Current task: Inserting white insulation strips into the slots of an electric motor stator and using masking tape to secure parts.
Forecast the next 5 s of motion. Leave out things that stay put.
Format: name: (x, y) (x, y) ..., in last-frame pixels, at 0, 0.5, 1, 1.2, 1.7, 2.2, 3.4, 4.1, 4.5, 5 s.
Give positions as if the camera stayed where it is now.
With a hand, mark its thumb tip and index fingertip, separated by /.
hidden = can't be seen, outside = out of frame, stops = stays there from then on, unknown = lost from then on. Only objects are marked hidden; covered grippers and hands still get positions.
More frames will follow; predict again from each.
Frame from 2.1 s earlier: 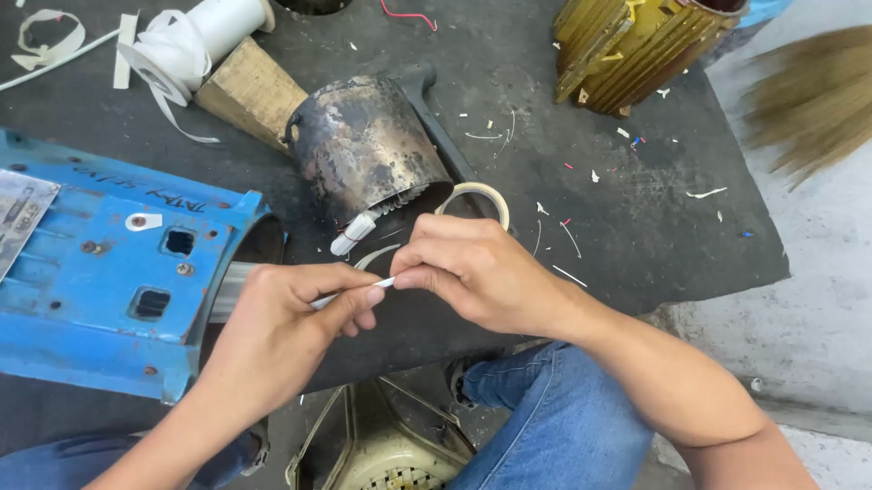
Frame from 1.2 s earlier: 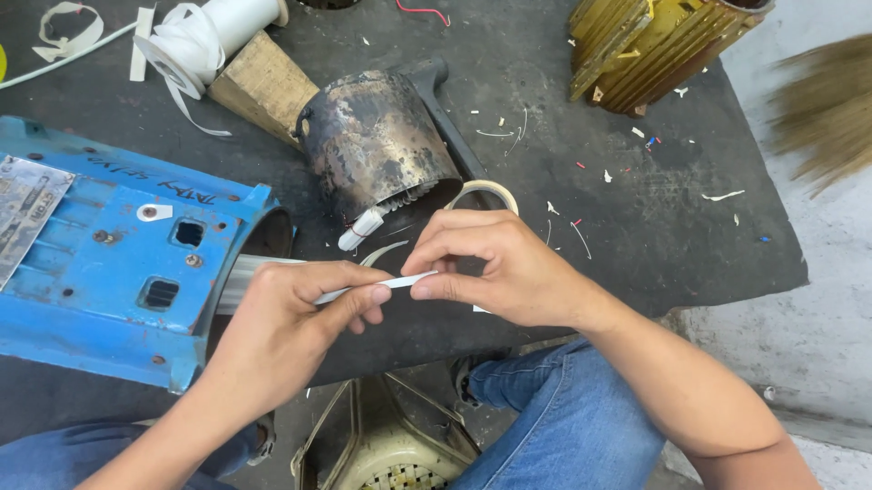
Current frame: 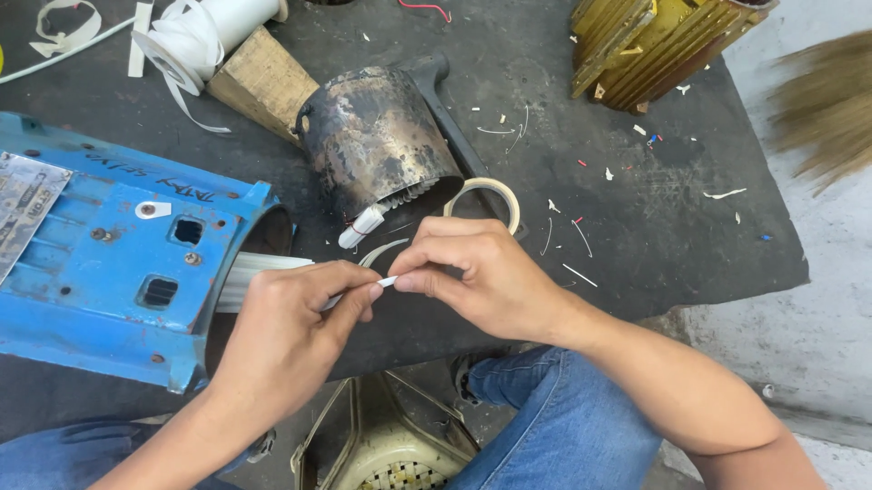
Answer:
left hand: (378, 290)/(387, 298) (375, 286)/(385, 283) (380, 288)/(386, 294) (381, 291)/(383, 304) (382, 290)/(373, 319) (376, 293)/(387, 284) (370, 288)/(377, 294) (382, 298)/(383, 295) (379, 295)/(383, 299) (376, 289)/(371, 307)
right hand: (395, 283)/(391, 279) (398, 274)/(388, 269) (395, 286)/(393, 278) (393, 289)/(392, 286) (392, 280)/(387, 283) (387, 287)/(383, 283) (384, 298)/(374, 276) (388, 289)/(395, 290) (389, 288)/(391, 288) (389, 280)/(383, 279)

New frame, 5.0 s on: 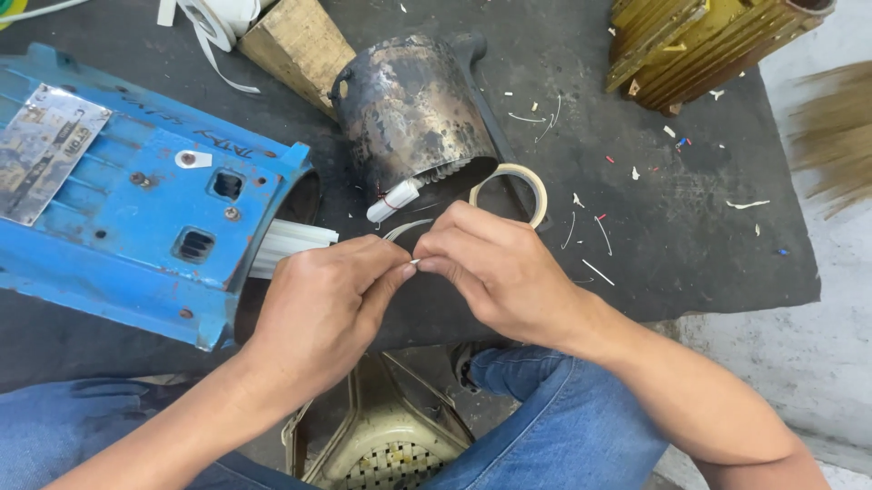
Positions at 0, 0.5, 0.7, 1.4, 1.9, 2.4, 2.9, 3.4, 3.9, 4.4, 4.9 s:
folded white insulation strip: (414, 261) (409, 254) (411, 254) (411, 256) (412, 259) (405, 266) (412, 271) (411, 265) (394, 253) (420, 255) (442, 238)
left hand: (409, 265)/(400, 284) (401, 263)/(400, 264) (399, 260)/(398, 268) (405, 264)/(406, 260) (405, 265)/(398, 277) (404, 275)/(403, 256) (404, 281)/(406, 270) (400, 272)/(403, 273) (407, 264)/(407, 250) (422, 265)/(424, 272) (405, 245)/(417, 240)
right hand: (425, 257)/(418, 256) (428, 250)/(427, 246) (421, 263)/(417, 241) (428, 254)/(417, 248) (423, 258)/(418, 254) (423, 260)/(419, 258) (427, 262)/(424, 260) (419, 277)/(409, 261) (428, 245)/(429, 244) (432, 253)/(426, 249) (448, 244)/(444, 235)

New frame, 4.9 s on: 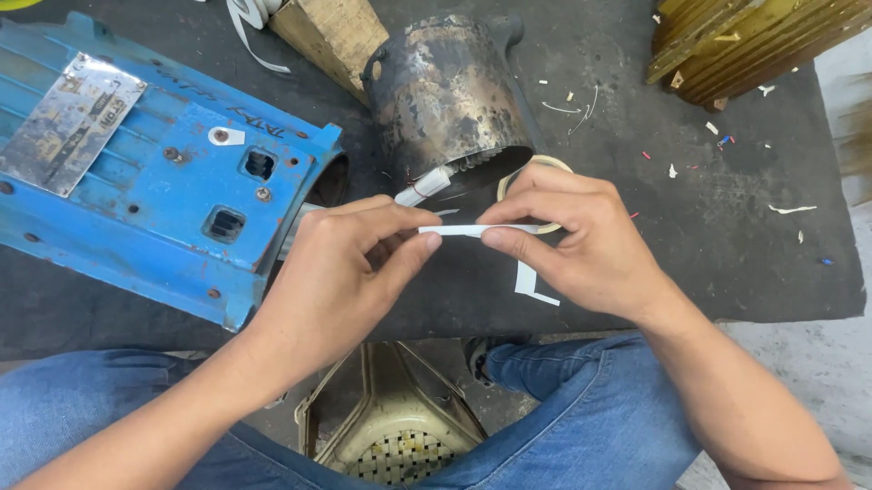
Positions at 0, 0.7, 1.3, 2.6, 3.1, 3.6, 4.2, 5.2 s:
folded white insulation strip: (474, 230) (453, 250) (455, 249) (480, 222) (470, 239) (458, 246) (450, 247) (451, 247)
left hand: (436, 236)/(447, 230) (442, 254)/(451, 264) (447, 251)/(444, 270) (475, 278)/(473, 270) (453, 254)/(451, 222) (458, 260)/(460, 236) (446, 259)/(452, 244) (449, 260)/(458, 236)
right hand: (480, 236)/(476, 227) (460, 253)/(460, 246) (458, 253)/(458, 252) (481, 236)/(471, 224) (485, 247)/(467, 228) (474, 256)/(463, 234) (460, 254)/(454, 234) (463, 251)/(461, 233)

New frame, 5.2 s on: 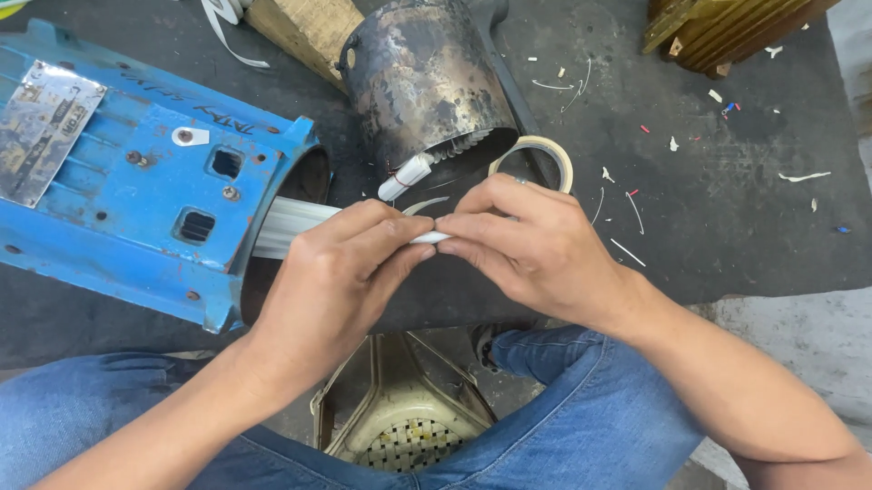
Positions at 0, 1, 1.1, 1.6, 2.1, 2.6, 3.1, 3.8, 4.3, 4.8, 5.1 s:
left hand: (428, 252)/(437, 227) (424, 233)/(417, 225) (427, 238)/(421, 217) (422, 242)/(410, 259) (430, 241)/(422, 213) (425, 236)/(407, 259) (432, 244)/(423, 233) (416, 245)/(409, 235) (408, 248)/(397, 262) (424, 259)/(423, 225) (423, 252)/(413, 250)
right hand: (443, 242)/(440, 223) (446, 242)/(441, 219) (452, 234)/(445, 216) (448, 239)/(441, 237) (450, 239)/(440, 215) (446, 238)/(438, 228) (445, 250)/(436, 229) (446, 239)/(436, 223) (441, 238)/(426, 236) (443, 246)/(431, 225) (442, 248)/(434, 237)

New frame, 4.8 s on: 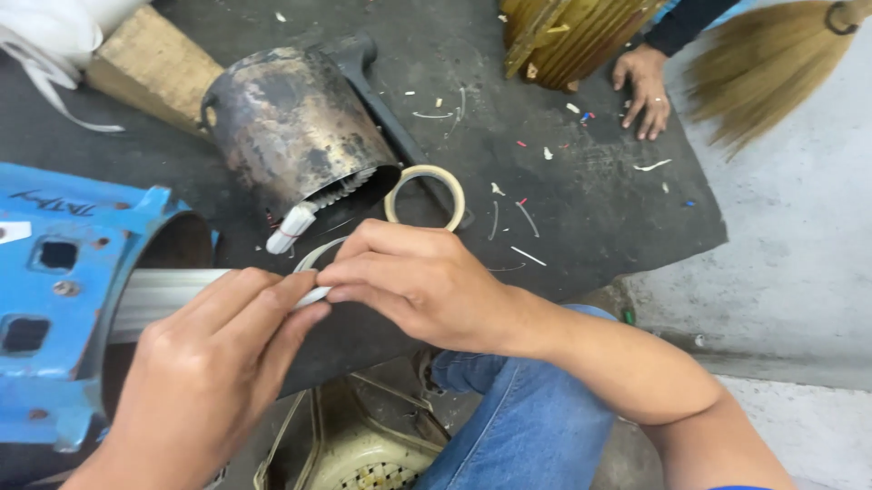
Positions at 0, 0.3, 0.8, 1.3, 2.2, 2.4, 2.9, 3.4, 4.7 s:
folded white insulation strip: (315, 295) (321, 301) (322, 287) (329, 290) (320, 275) (320, 268) (218, 297) hidden hidden
left hand: (320, 310)/(312, 277) (315, 304)/(306, 303) (309, 304)/(305, 279) (317, 296)/(309, 283) (291, 290)/(284, 286) (285, 285)/(279, 266) outside/(40, 162) (34, 252)/(29, 208) (286, 336)/(310, 277)
right hand: (334, 295)/(318, 276) (331, 299)/(322, 288) (340, 285)/(328, 271) (336, 298)/(323, 276) (356, 267)/(353, 248) (359, 259)/(361, 242) (270, 299)/(288, 294) (369, 276)/(367, 255) (357, 244)/(347, 237)

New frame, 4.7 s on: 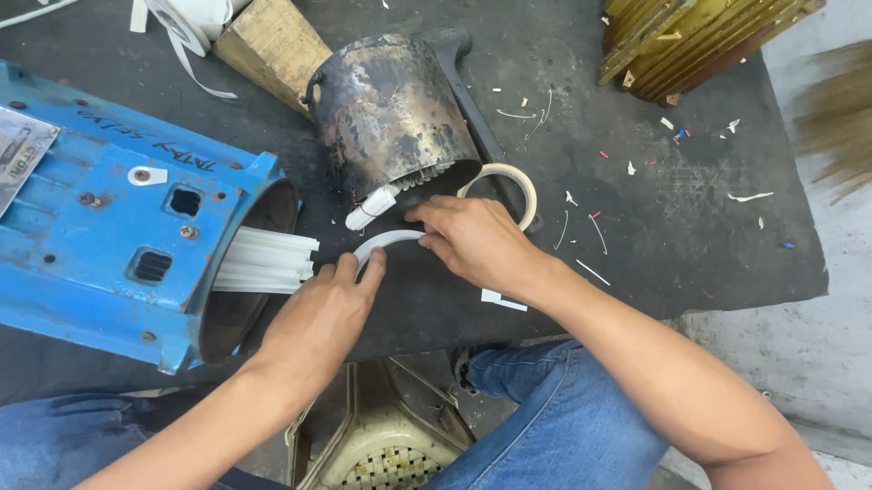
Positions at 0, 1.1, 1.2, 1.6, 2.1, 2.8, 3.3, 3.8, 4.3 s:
flat white insulation strip: hidden (393, 254) (393, 255) (392, 256) (399, 278) (394, 288) (404, 273) stops
left hand: (343, 308)/(373, 257) (353, 284)/(354, 276) (346, 280)/(352, 275) (357, 284)/(348, 289) (382, 296)/(371, 287) (388, 277)/(392, 269) (385, 274)/(382, 274) (387, 281)/(390, 264) (384, 277)/(389, 277)
right hand: (424, 233)/(415, 224) (419, 237)/(419, 238) (417, 240)/(419, 241) (423, 238)/(420, 236) (415, 285)/(410, 277) (402, 280)/(385, 252) (403, 278)/(404, 269) (405, 283)/(403, 275) (404, 285)/(394, 273)

